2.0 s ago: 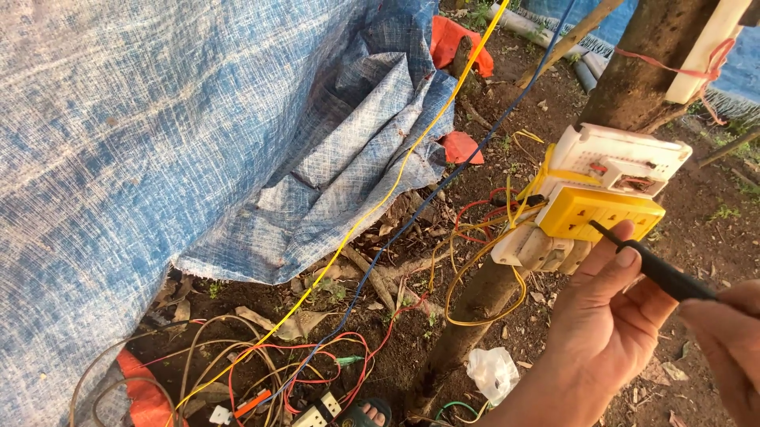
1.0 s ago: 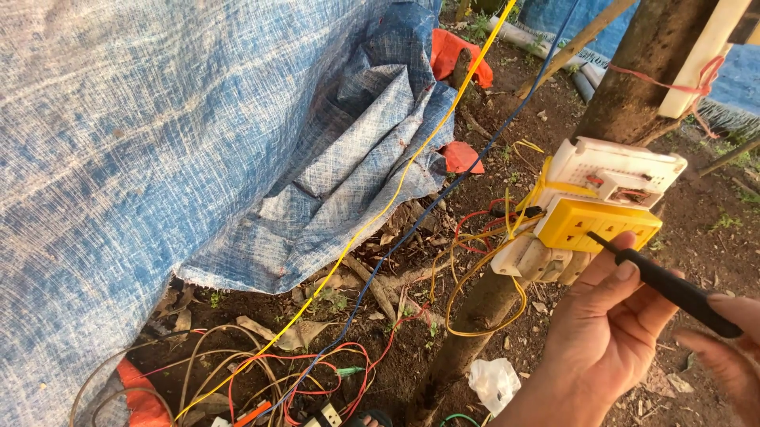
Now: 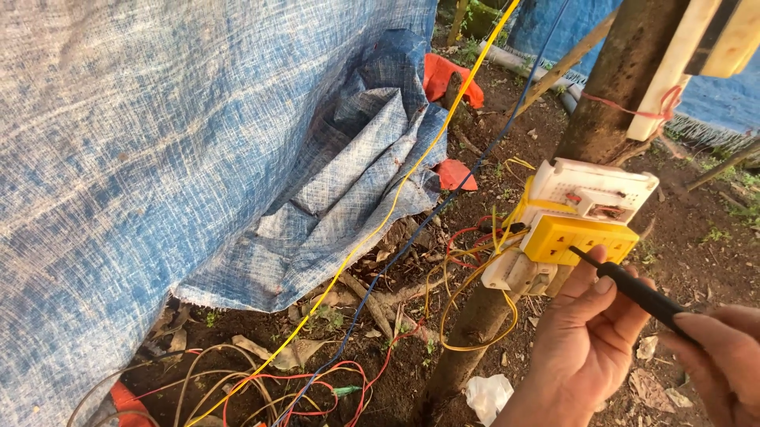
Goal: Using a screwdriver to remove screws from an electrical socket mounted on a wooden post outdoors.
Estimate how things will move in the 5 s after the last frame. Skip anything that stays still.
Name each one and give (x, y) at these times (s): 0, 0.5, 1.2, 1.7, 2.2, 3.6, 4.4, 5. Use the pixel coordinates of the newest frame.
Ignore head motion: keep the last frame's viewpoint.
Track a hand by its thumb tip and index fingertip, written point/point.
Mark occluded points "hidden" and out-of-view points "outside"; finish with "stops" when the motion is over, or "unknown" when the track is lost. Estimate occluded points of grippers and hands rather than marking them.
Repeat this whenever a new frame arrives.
black screwdriver: (634, 291) (629, 291) (634, 282) (685, 286) (658, 296) (647, 286) (616, 297) (623, 294)
left hand: (614, 284)/(602, 254) (609, 285)/(600, 256) (585, 280)/(580, 275) (659, 288)/(708, 268) (668, 302)/(651, 297) (654, 312)/(658, 302) (614, 284)/(600, 272) (623, 283)/(631, 271)

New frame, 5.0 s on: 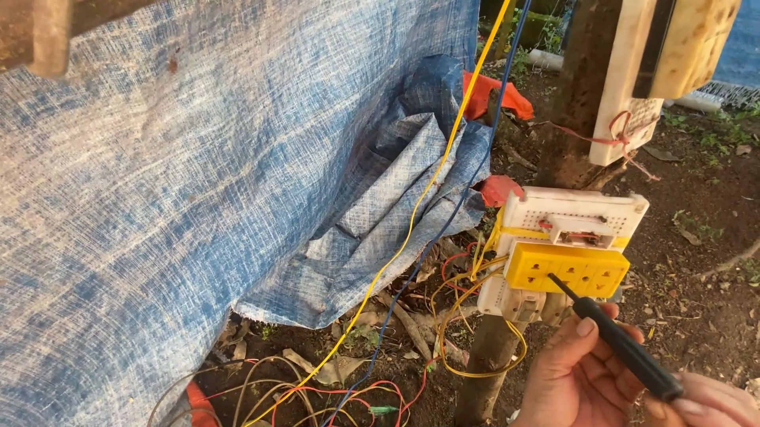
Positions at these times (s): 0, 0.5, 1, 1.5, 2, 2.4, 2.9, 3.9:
black screwdriver: (613, 333) (615, 337) (618, 338) (618, 337) (629, 341) (621, 340) (619, 341) (625, 341)
left hand: (594, 322)/(611, 309) (596, 326)/(613, 313) (595, 322)/(612, 301) (595, 320)/(601, 293) (599, 320)/(596, 294) (598, 319)/(587, 301) (597, 317)/(583, 301) (596, 314)/(591, 300)
right hand: (637, 405)/(673, 398) (638, 414)/(675, 390) (667, 409)/(691, 383) unknown

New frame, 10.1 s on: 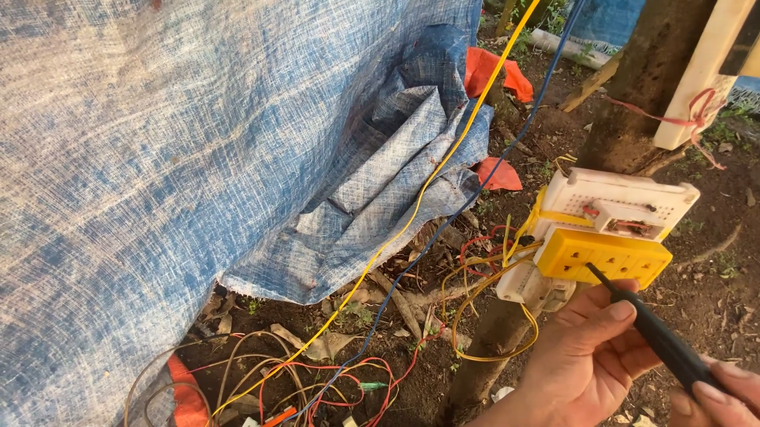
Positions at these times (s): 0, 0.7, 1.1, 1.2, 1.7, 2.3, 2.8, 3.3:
right hand: (674, 397)/(710, 384) (695, 370)/(694, 363) unknown

